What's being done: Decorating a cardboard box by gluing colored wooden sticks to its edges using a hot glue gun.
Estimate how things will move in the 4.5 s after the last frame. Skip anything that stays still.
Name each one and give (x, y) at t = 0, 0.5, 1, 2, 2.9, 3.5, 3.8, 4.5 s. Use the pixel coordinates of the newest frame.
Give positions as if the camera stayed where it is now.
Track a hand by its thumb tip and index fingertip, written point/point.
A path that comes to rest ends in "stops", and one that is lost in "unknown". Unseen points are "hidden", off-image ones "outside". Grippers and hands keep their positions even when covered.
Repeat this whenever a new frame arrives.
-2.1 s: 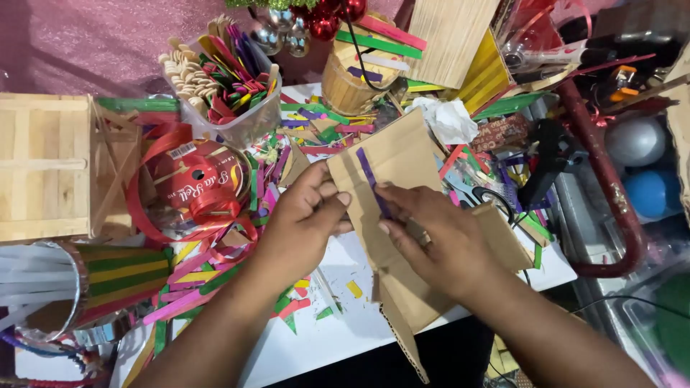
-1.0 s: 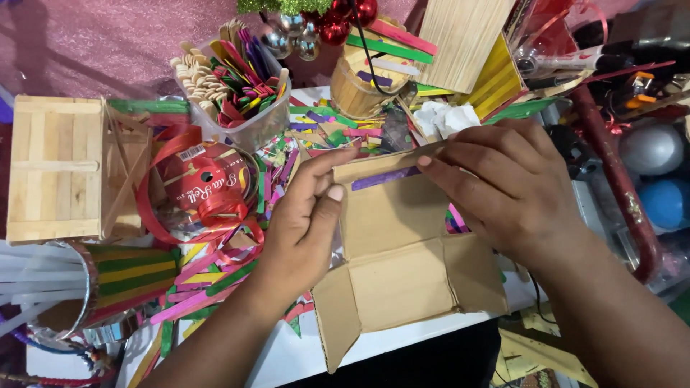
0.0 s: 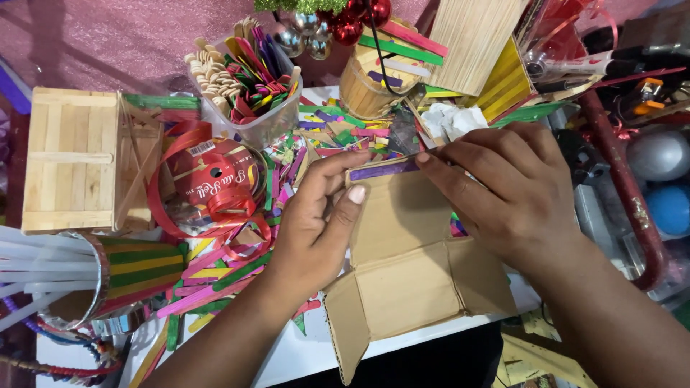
unfolded cardboard box: (401, 248) (404, 251) (406, 254) (409, 255) (413, 262) (412, 275) (410, 285) (430, 286)
purple craft stick: (388, 168) (389, 174) (390, 177) (412, 183) (415, 206) (416, 231) (433, 241) (427, 269)
left hand: (358, 191)/(365, 158) (358, 188)/(367, 172) (358, 192)/(365, 175) (359, 200)/(366, 185) (395, 219)/(397, 204) (411, 242)/(408, 209) (418, 255)/(421, 226) (432, 274)/(428, 261)
right hand: (432, 159)/(425, 158) (433, 161)/(426, 162) (456, 172)/(429, 166) (462, 179)/(456, 160) (463, 203)/(462, 180) (453, 236)/(443, 218) (451, 259)/(441, 214) (465, 267)/(442, 248)

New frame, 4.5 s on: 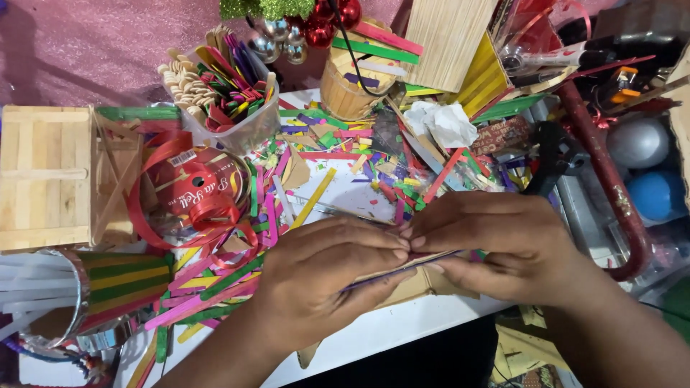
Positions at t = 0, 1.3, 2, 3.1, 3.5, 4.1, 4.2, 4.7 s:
unfolded cardboard box: (404, 287) (380, 278) (384, 282) (383, 302) (386, 286) (392, 295) stops
purple craft stick: (401, 269) (409, 236) (405, 221) (394, 205) (383, 192) (367, 179) stops
left hand: (406, 275)/(401, 262) (374, 254)/(371, 231) (356, 235)/(368, 218) (363, 216)/(375, 202) (349, 201)/(356, 193) (333, 186)/(337, 158) (343, 206)/(358, 176) (356, 211)/(354, 176)
right hand: (439, 266)/(416, 248) (450, 247)/(444, 214) (465, 217)/(449, 201) (439, 207)/(422, 193) (421, 186)/(406, 176) (406, 163)/(395, 156) (386, 164)/(378, 162) outside

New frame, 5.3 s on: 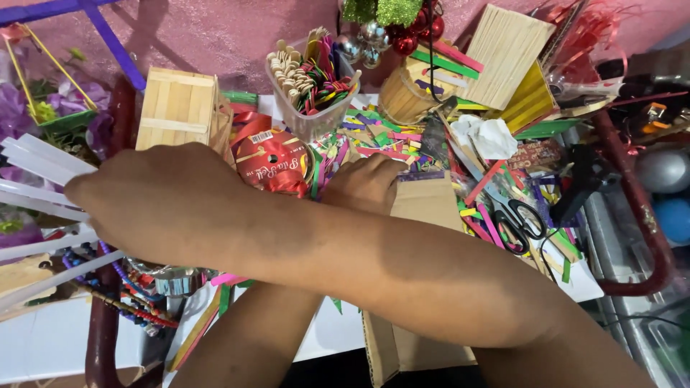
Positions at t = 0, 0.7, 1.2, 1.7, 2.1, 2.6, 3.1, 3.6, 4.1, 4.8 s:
black hot glue gun: (584, 179) (584, 179) (605, 184) (627, 189) (649, 182) (646, 198) (544, 196) (471, 189) (447, 191) (448, 192)
translucent white glue stick: hidden (53, 152) (514, 30) (612, 222) (652, 244) outside (625, 256) (526, 241) (492, 245) (490, 243)
left hand: (388, 184)/(405, 168) (394, 188)/(402, 169) (358, 161)/(382, 135) (432, 156)/(439, 145) (526, 190)/(523, 183) (570, 247)/(561, 222) (397, 196)/(402, 183) (374, 193)/(387, 172) stops
right hand: (118, 212)/(115, 210) (91, 220)/(82, 185) (430, 116)/(431, 81) (603, 223)/(602, 213) (633, 226)/(620, 206) (648, 254)/(621, 242) (574, 238)/(547, 234) (516, 233)/(484, 223) (517, 241)/(461, 223) (516, 239)/(463, 220)

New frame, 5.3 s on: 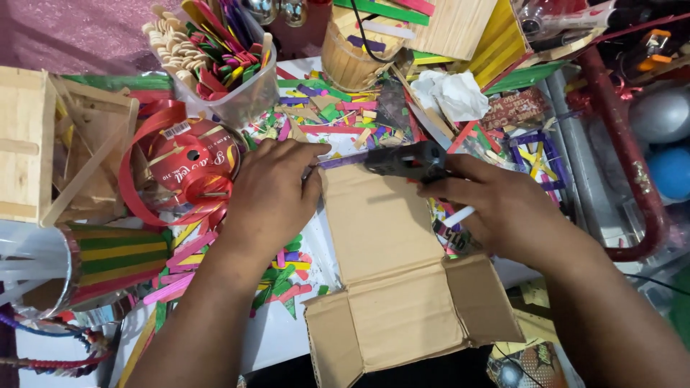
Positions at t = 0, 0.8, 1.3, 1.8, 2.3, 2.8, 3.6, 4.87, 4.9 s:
black hot glue gun: (410, 162) (414, 163) (413, 216) (418, 217) (423, 223) (428, 230) (466, 218) (486, 216) (486, 215)
translucent white glue stick: (458, 217) (463, 217) (472, 256) (583, 237) (551, 271) (567, 258) (617, 193) (621, 162) (621, 166)
left hand: (314, 173)/(326, 148) (314, 172)/(326, 148) (407, 232)/(416, 199) (401, 233)/(411, 207) (408, 240)/(422, 214) (420, 246)/(446, 205) (474, 246)/(482, 193) (493, 216)/(506, 181) (492, 212)/(503, 184)
right hand: (482, 213)/(426, 194) (484, 215)/(430, 194) (439, 234)/(427, 233) (600, 277)/(596, 255) (563, 290)/(558, 275) (582, 275)/(570, 253) (589, 206)/(567, 188) (465, 231)/(458, 218) (462, 230)/(458, 216)

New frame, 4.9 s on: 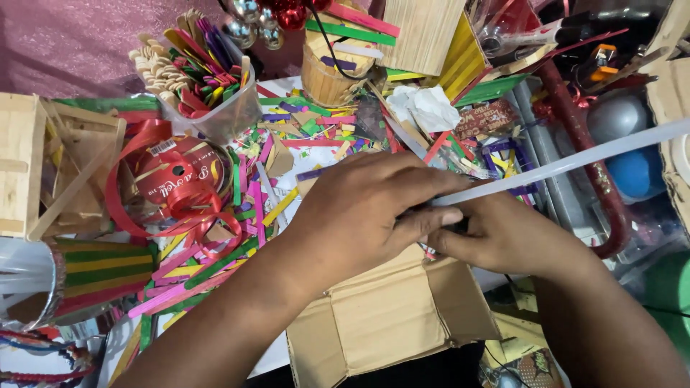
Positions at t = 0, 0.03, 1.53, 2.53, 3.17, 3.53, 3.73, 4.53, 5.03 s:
black hot glue gun: (453, 219) (453, 218) (447, 198) (445, 188) (446, 185) (437, 175) (433, 181) (482, 145) (465, 149)
translucent white glue stick: (566, 164) (567, 168) (590, 195) (572, 181) (579, 178) (562, 133) (544, 111) (620, 184) (606, 167)
yellow craft stick: hidden hidden hidden (265, 147) (302, 140) (301, 147) (310, 148) (391, 184) (387, 208)
left hand: (452, 217)/(462, 184) (451, 213)/(461, 187) (367, 40)/(382, 45) (224, 180)/(223, 161) (288, 163)/(271, 188) (295, 169)/(294, 169) (291, 168)/(290, 178) (367, 195)/(385, 194) (391, 223)/(394, 197)
right hand: (438, 235)/(432, 223) (436, 235)/(433, 221) (454, 222)/(448, 200) (449, 212)/(445, 202) (449, 209)/(445, 202) (441, 200)/(453, 199) (432, 204)/(441, 198) (438, 176)/(438, 178) (425, 185)/(419, 181)

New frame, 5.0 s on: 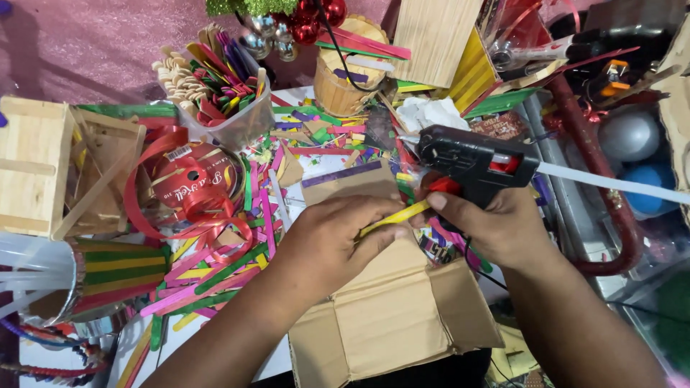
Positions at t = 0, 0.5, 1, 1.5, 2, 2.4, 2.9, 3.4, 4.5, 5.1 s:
black hot glue gun: (474, 162) (463, 171) (459, 163) (465, 169) (463, 168) (452, 163) (453, 158) (442, 166) (462, 155) (481, 133)
translucent white glue stick: (617, 183) (607, 186) (604, 180) (601, 202) (595, 198) (598, 198) (583, 201) (565, 196) (570, 191) (576, 172)
yellow craft stick: (396, 218) (404, 216) (401, 211) (393, 221) (390, 217) (394, 199) (386, 204) (386, 203) (407, 206) (420, 186)
left hand: (400, 233)/(403, 207) (393, 226)/(373, 229) (385, 224)/(376, 221) (394, 218)/(393, 210) (391, 213)/(391, 206) (371, 203)/(386, 206) (383, 200)/(386, 189) (381, 198)/(371, 203) (380, 205)/(386, 209) (324, 186)/(334, 175)
right hand: (434, 196)/(428, 191) (421, 205)/(419, 194) (416, 196)/(419, 194) (414, 202)/(407, 190) (411, 202)/(402, 193) (405, 193)/(396, 193) (402, 189)/(398, 173) (392, 196)/(394, 209) (401, 185)/(408, 193) (429, 179)/(423, 169)

